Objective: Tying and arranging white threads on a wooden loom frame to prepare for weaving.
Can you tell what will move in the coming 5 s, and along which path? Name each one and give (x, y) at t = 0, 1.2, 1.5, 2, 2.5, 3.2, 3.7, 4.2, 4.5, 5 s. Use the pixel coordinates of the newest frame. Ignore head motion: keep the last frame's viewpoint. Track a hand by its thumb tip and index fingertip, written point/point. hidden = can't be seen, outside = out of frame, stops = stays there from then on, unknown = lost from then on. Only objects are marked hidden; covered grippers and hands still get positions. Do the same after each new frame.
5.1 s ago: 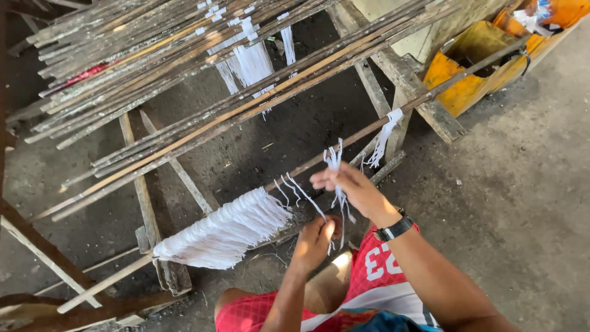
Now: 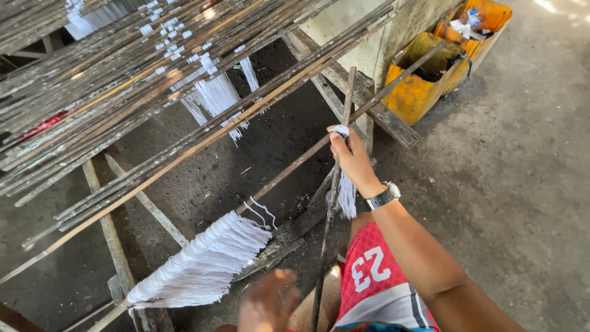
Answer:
grey wooden stick: (334, 198) (398, 203) (301, 170) (280, 190) (241, 211) (277, 208) outside (115, 68) (171, 93) (184, 106)
small bundle of white threads: (346, 180) (444, 114) (337, 160) (281, 253) (241, 281) (270, 253) (190, 98) (205, 60) (219, 103) (196, 121)
left hand: (296, 290)/(294, 274) (316, 321)/(306, 280) (265, 311)/(272, 302) (213, 322)/(213, 311) outside/(143, 321) outside outside (113, 82)/(96, 86) (136, 121)/(124, 124) (152, 132)/(140, 129)
right hand: (334, 132)/(327, 131) (526, 20)/(506, 33) (312, 166)/(305, 167) (260, 264)/(260, 260) (285, 280)/(273, 257) (304, 181)/(291, 198) (298, 127)/(301, 115) (299, 127)/(305, 120) stops

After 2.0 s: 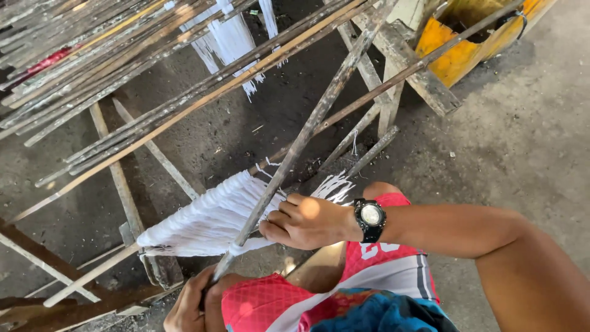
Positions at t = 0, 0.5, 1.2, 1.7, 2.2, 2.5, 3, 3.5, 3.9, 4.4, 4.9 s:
grey wooden stick: (295, 152) (252, 172) (292, 172) outside outside (179, 32) (194, 50) (213, 38) (207, 32) (201, 32) (201, 32)
small bundle of white threads: (290, 217) (248, 240) (280, 217) (199, 34) outside (232, 49) (207, 69) (225, 76) (209, 73) (207, 66) (207, 66)
long light-brown wooden stick: (203, 101) (203, 101) (203, 101) (203, 101) (203, 101) (203, 101) (203, 101) (203, 101) (203, 101) (203, 101) (130, 100)
left hand: (219, 279)/(219, 268) (155, 286)/(148, 274) (170, 302)/(149, 293) outside (112, 11)/(93, 15) (141, 62)/(128, 64) (159, 78)/(146, 73) (164, 82)/(156, 84) (180, 74)/(169, 67) (199, 71)/(180, 58) (196, 74)/(189, 81)
right hand: (268, 227)/(269, 224) (293, 244)/(282, 221) (325, 145)/(309, 162) (320, 82)/(324, 68) (321, 83)/(328, 75) (320, 81)/(327, 75) (319, 84)/(325, 78) (319, 79)/(330, 83) (304, 95)/(314, 91) (307, 91)/(317, 90) (311, 84)/(314, 78)

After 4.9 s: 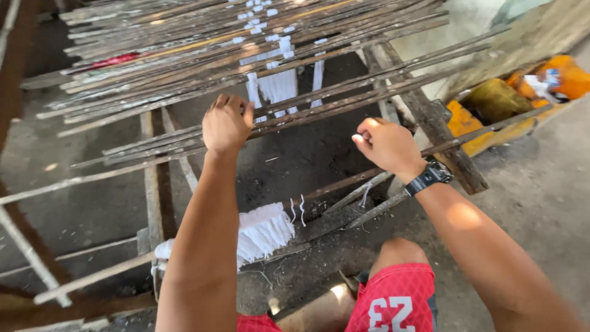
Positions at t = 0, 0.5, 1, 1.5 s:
long light-brown wooden stick: (254, 133) (259, 133) (267, 129) (274, 125)
right hand: (358, 141)/(362, 136) (334, 145)/(342, 139) (342, 146)/(347, 139) (197, 225)/(186, 216)

